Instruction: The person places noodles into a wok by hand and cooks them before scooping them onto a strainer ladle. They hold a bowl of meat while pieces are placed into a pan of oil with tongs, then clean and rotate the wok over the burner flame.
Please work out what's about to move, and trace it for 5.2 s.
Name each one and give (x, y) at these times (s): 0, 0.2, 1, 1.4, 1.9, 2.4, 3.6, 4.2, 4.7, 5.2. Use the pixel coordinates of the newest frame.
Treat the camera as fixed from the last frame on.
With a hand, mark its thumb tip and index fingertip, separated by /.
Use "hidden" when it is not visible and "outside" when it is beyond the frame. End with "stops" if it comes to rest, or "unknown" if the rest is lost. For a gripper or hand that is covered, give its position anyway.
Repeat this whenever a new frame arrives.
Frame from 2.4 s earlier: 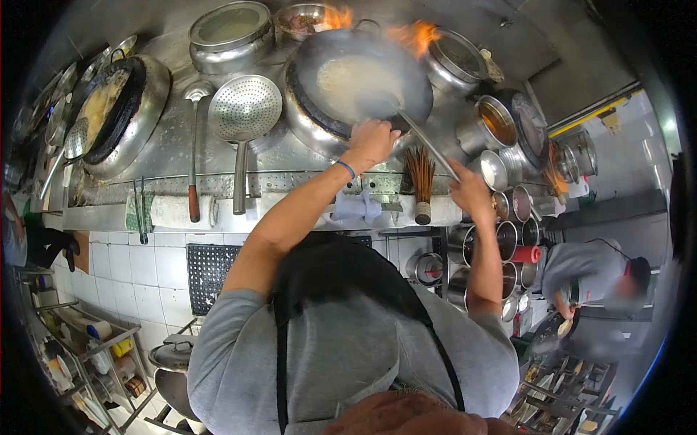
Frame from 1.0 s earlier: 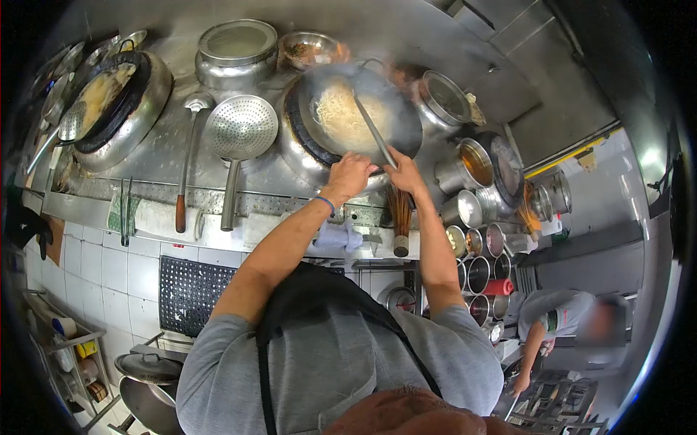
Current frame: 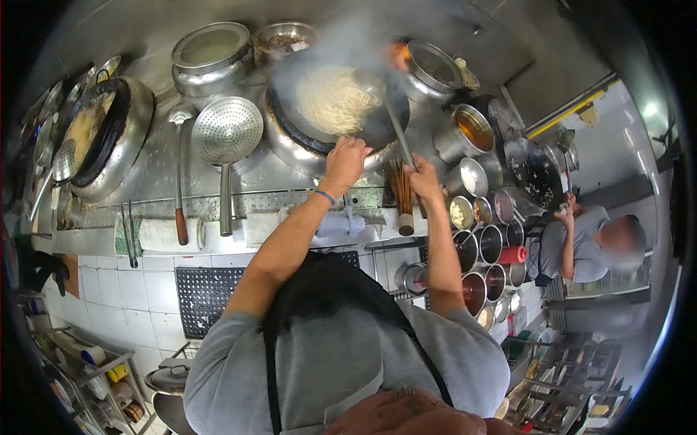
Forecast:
long steel ladle: (394, 122) (401, 110) (373, 122) (415, 153) (386, 131) (387, 135) (394, 130) stops
small white cloth: (294, 222) (294, 222) (290, 215) (289, 216) (291, 226) (232, 235) (326, 187) (331, 189) (324, 196) (346, 144)
left hand: (368, 150)/(361, 148) (358, 163)/(360, 150) (300, 222)/(273, 209) (305, 233)/(276, 217) (293, 223)/(279, 219) (215, 223)/(244, 214) (299, 178)/(292, 161) (291, 179)/(320, 181) (328, 191)/(334, 192) (338, 130)/(349, 139)
right hand: (405, 168)/(410, 155) (393, 146)/(400, 136) (402, 158)/(399, 135) (467, 211)/(462, 186) (411, 180)/(411, 159) (414, 181)/(413, 162) (338, 211)/(333, 190) (355, 184)/(349, 175) (336, 189)/(322, 191) (406, 175)/(412, 160)

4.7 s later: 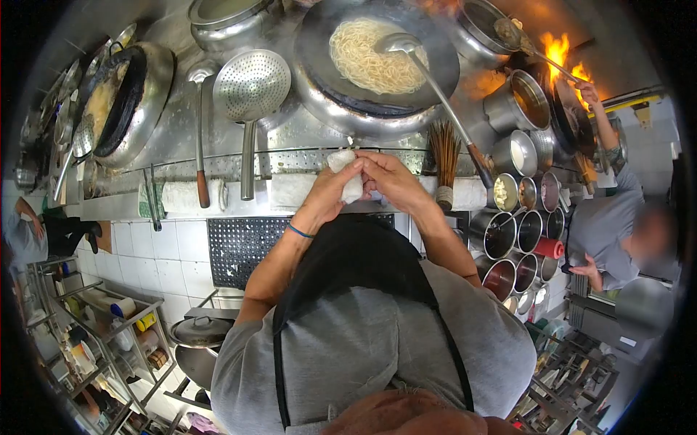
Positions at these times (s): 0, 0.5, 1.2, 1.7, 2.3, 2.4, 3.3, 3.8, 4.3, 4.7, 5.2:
black wok: (378, 52) (379, 53) (387, 53) (385, 52) (377, 54) (375, 54) (346, 91) (322, 78) (310, 65) (313, 59) (307, 59)
long steel ladle: (440, 94) (438, 89) (465, 83) (430, 74) (444, 88) (430, 109) (436, 38) (408, 4) outside outside outside
pale yellow noodles: (376, 57) (376, 57) (376, 57) (378, 60) (374, 58) (372, 58) (328, 99) (299, 83) (288, 78) (274, 79) (260, 86)
small white cloth: (346, 174) (378, 106) (373, 106) (375, 106) (385, 105) (383, 107) (314, 164) (291, 155) (280, 141) (275, 137) (267, 137)
left hand: (357, 161)/(364, 160) (374, 88)/(387, 97) (380, 94)/(383, 97) (377, 92)/(382, 97) (385, 95)/(389, 96) (382, 95)/(387, 101) (319, 153)/(324, 161) (296, 143)/(300, 152) (286, 130)/(286, 139) (280, 124)/(283, 134) (273, 128)/(272, 136)
right hand: (365, 160)/(350, 160) (450, 145)/(458, 128) (452, 127)/(452, 128) (445, 125)/(443, 115) (440, 159)/(442, 148) (431, 161)/(434, 159) (473, 82)/(478, 68) (461, 54)/(463, 31) (448, 28)/(452, 8) (461, 13)/outside (446, 2)/outside

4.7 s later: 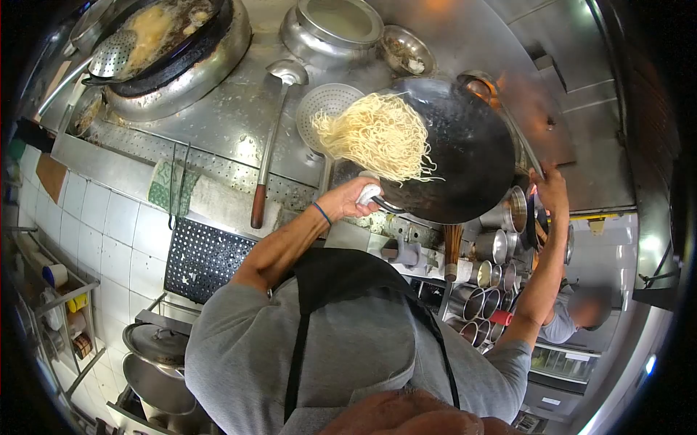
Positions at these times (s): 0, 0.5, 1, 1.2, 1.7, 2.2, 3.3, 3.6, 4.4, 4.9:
black wok: (438, 150) (440, 151) (443, 146) (449, 140) (454, 124) (449, 131) (432, 124) (432, 109) (425, 106) (440, 111)
long steel ladle: (517, 130) (521, 130) (527, 119) (532, 108) (545, 88) (486, 141) (459, 170) (447, 179) (458, 163) (443, 131)
pale yellow noodles: (377, 135) (365, 135) (357, 133) (350, 130) (334, 128) stops
small white cloth: (369, 192) (366, 190) (369, 185) (374, 177) (380, 170) (391, 181) (388, 184) (401, 164) (396, 166) (396, 173)
left hand: (379, 184)/(379, 194) (375, 186)/(374, 192) (379, 181)/(375, 187) (384, 173)/(379, 178) (390, 169)/(388, 175) (401, 177)/(398, 182) (394, 177)/(393, 183) (405, 156)/(405, 163) (401, 156)/(400, 162) (405, 164)/(403, 172)
right hand: (536, 174)/(541, 162) (540, 172)/(540, 161) (548, 160)/(550, 149) (556, 153)/(558, 142) (572, 138)/(575, 124) (482, 197)/(491, 179) (453, 229)/(462, 211) (444, 234)/(456, 216) (450, 212)/(458, 194) (440, 178)/(448, 164)

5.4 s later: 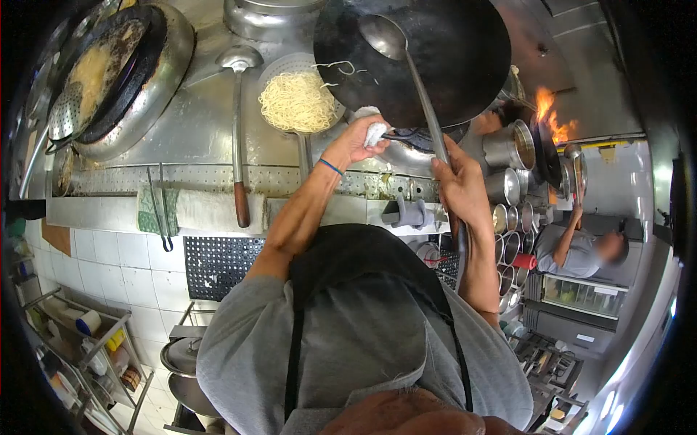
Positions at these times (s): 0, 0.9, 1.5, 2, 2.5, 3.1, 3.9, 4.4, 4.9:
black wok: (412, 57) (413, 52) (420, 85) (438, 95) stops
long steel ladle: (423, 98) (419, 111) (454, 113) (486, 147) (472, 160) (471, 159) (469, 143) (367, 13) outside
pale yellow noodles: (298, 102) (298, 102) (298, 102) (298, 102) (298, 102) (298, 102) (298, 102) (298, 111) (313, 78)
small white cloth: (375, 132) (375, 123) (395, 151) (416, 138) (357, 199) (350, 211) stops
large perforated strainer ladle: (301, 98) (301, 98) (301, 98) (301, 98) (301, 98) (301, 98) (301, 98) (303, 106) (319, 74)
left hand: (383, 118)/(383, 127) (385, 112)/(383, 119) (401, 138)/(402, 147) (428, 123)/(426, 136) (372, 211)/(355, 188) (336, 66)/(321, 62) (303, 175)/(291, 180) (329, 194)/(326, 195) (358, 195)/(352, 190)
right hand: (437, 164)/(439, 138) (432, 175)/(435, 152) (461, 181)/(461, 154) (482, 186)/(482, 170) (467, 199)/(467, 184) (465, 197)/(467, 183) (465, 193)/(466, 179) (367, 32)/(367, 33) outside

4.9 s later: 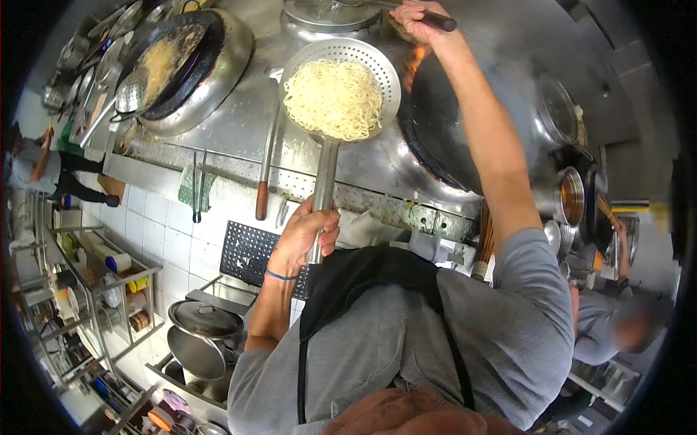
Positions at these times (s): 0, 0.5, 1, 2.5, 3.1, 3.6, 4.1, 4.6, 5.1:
long steel ladle: (381, 4) (534, 108) (554, 186) (501, 246) (526, 206) (516, 203) (538, 181) (515, 198) (509, 197)
pale yellow noodles: (332, 99) (437, 89) (482, 120) (435, 84) (394, 48) (429, 51) (406, 69) (344, 101) (357, 134)
large perforated strainer ladle: (339, 96) (441, 91) (480, 124) (428, 82) (382, 49) (422, 53) (398, 69) (337, 100) (351, 132)
left hand: (336, 215)/(332, 209) (441, 167)/(431, 169) (467, 190)/(459, 190) (398, 185)/(404, 179) (374, 147)/(378, 146) (418, 127)/(409, 131) (366, 168)/(375, 164) (325, 205)/(332, 196) (338, 233)/(339, 227)
right hand: (406, 3)/(412, 5) (567, 120)/(540, 119) (549, 243)/(557, 220) (483, 275)/(487, 273) (517, 259)/(512, 243) (524, 270)/(511, 247) (526, 243)/(535, 221) (517, 240)/(512, 230) (548, 248)/(525, 238)

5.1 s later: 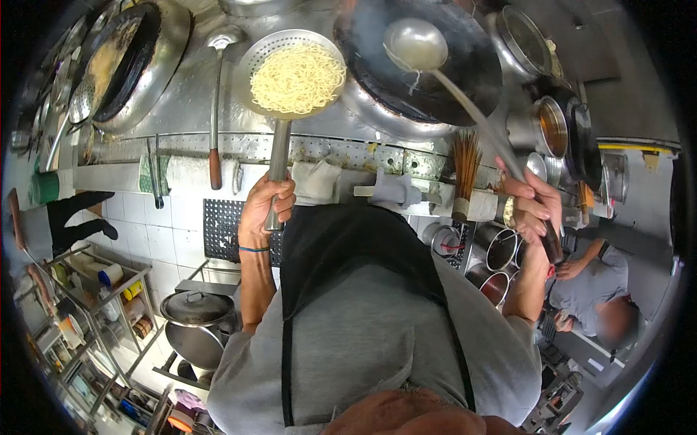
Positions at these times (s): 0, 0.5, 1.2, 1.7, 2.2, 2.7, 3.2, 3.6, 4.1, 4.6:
black wok: (420, 59) (420, 59) (420, 59) (425, 57) (427, 50) (426, 48) (419, 50) (422, 60) (430, 45) outside
long steel ladle: (475, 114) (382, 93) (500, 180) (482, 184) stops
pale yellow noodles: (297, 79) (287, 72) (277, 67) stops
large perforated strainer ladle: (291, 78) (282, 72) (274, 67) stops
bamboo wok brush: (465, 174) (465, 174) (465, 174) (469, 170) (456, 74) (414, 51) (474, 57) (476, 55) (539, 161) (522, 195)
left hand: (285, 183)/(286, 177) (273, 170)/(272, 167) (246, 146)/(237, 139) (438, 123)/(432, 117) (430, 123)/(424, 122) (397, 134)/(407, 118) (441, 117)/(431, 111) (419, 139)/(408, 132) (415, 118)/(391, 105) (407, 3)/(384, 17)
right hand: (533, 171)/(503, 161) (418, 156)/(404, 132) (482, 218)/(495, 209) (457, 191)/(478, 181) (481, 110)/(479, 97) (429, 67)/(434, 57) (472, 68)/(481, 66) (486, 83)/(498, 72) (533, 188)/(533, 181) (513, 220)/(511, 214)

